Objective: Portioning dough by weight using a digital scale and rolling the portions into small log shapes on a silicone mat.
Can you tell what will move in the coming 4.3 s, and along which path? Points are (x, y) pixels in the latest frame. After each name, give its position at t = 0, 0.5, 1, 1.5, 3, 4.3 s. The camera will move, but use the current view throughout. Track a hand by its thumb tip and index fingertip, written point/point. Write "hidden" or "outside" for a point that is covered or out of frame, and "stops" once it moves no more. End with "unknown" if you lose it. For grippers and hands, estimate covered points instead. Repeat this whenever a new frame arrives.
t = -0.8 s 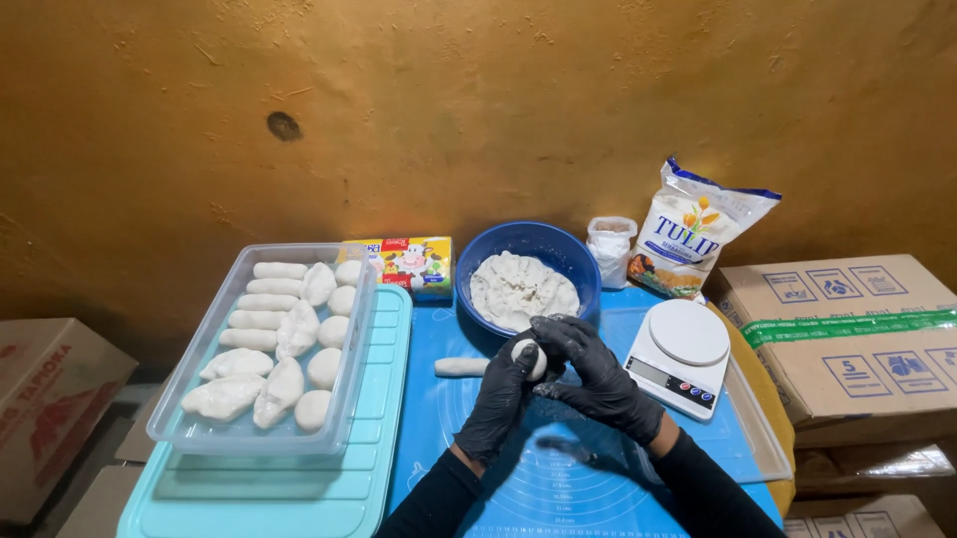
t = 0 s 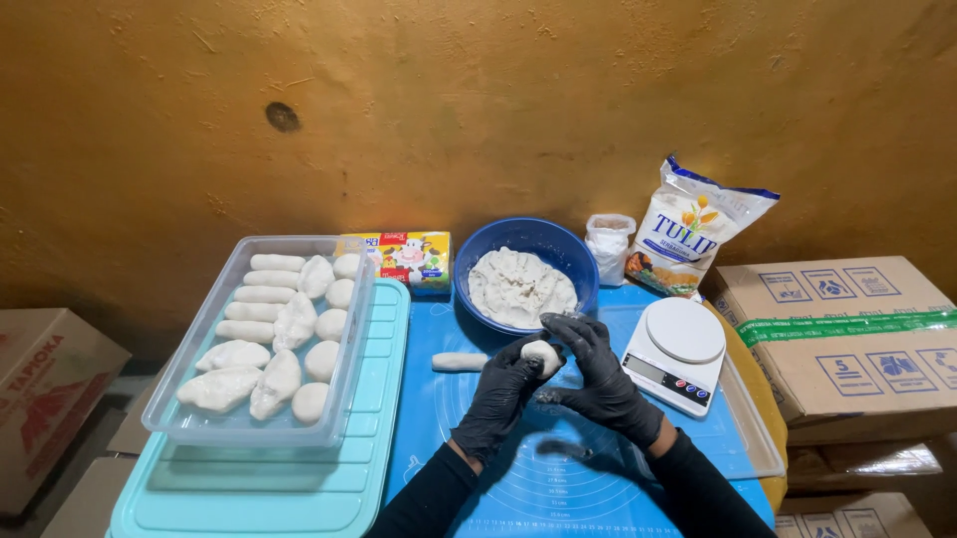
small ball of white dough: (541, 359) (559, 362) (542, 353) (548, 359) (547, 355) (680, 318)
left hand: (550, 352)/(548, 332) (550, 343)/(561, 346) (549, 347)/(545, 335) stops
right hand: (535, 397)/(544, 320) (552, 366)/(545, 337) (532, 377)/(545, 319) (540, 365)/(539, 338) (536, 379)/(546, 318) (672, 322)/(686, 292)

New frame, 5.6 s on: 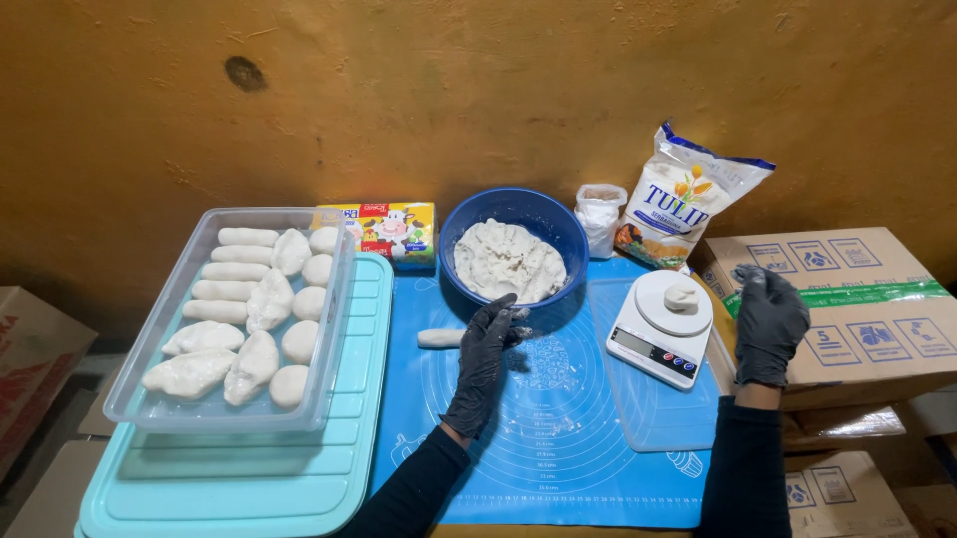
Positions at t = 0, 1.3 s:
small ball of white dough: (680, 297) (514, 353)
right hand: (757, 270)/(747, 267) (523, 366)/(512, 334)

